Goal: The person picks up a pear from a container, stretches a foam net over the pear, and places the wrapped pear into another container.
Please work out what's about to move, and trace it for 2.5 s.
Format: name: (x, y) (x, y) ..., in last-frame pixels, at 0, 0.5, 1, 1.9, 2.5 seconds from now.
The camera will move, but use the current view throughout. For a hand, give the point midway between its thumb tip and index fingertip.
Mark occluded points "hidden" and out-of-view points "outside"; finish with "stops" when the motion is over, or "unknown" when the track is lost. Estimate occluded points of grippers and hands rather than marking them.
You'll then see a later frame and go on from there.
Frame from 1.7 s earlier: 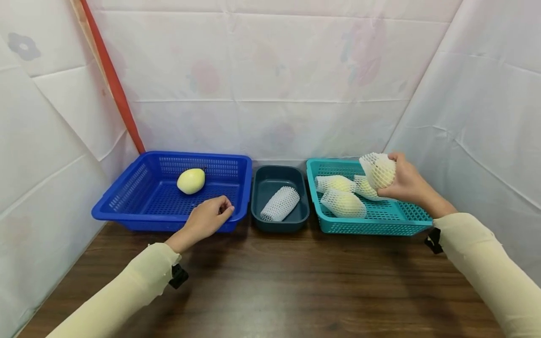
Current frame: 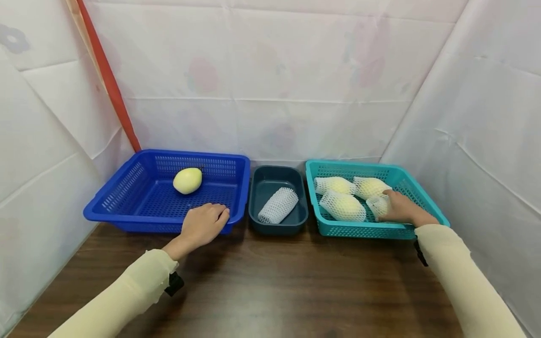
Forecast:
pear wrapped in white foam net: (382, 207) (392, 218) stops
right hand: (373, 205) (355, 193) (321, 217) (323, 227) unknown

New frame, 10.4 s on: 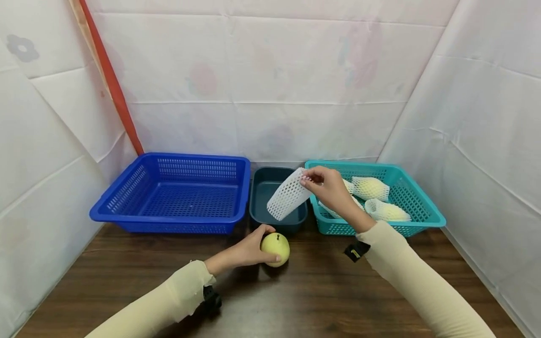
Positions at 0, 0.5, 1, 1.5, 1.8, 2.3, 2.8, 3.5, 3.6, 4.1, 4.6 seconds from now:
white foam net sleeve: (289, 194) (284, 204) (279, 205) (282, 210) (264, 211) (278, 214) (275, 239) (275, 245) (276, 246) (274, 246) (274, 238)
left hand: (270, 245) (258, 211) (250, 202) (264, 206) (265, 206) (257, 206) (256, 226) (255, 241) (254, 242) (254, 238) (256, 235)
right hand: (294, 179) (296, 195) (297, 198) (283, 204) (276, 210) (282, 210) (279, 231) (283, 241) (283, 241) (283, 241) (282, 235)

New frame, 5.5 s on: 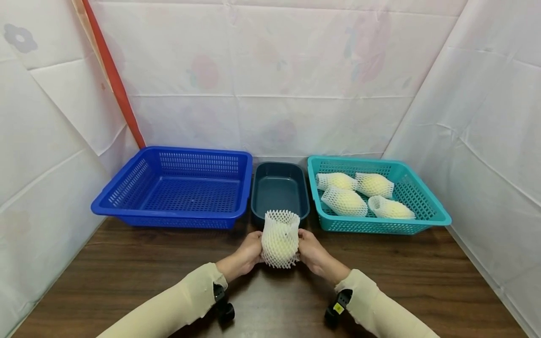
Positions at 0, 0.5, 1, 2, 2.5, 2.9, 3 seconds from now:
yellow pear: (280, 242) (280, 242) (277, 237) (277, 235) (280, 229) (299, 203) hidden
white foam net sleeve: (280, 239) (280, 240) (276, 234) (276, 230) (278, 225) (297, 198) hidden
left hand: (265, 240) (263, 239) (268, 237) (269, 234) (270, 230) (262, 218) unknown
right hand: (280, 239) (281, 235) (278, 228) (270, 233) (271, 226) (292, 200) unknown

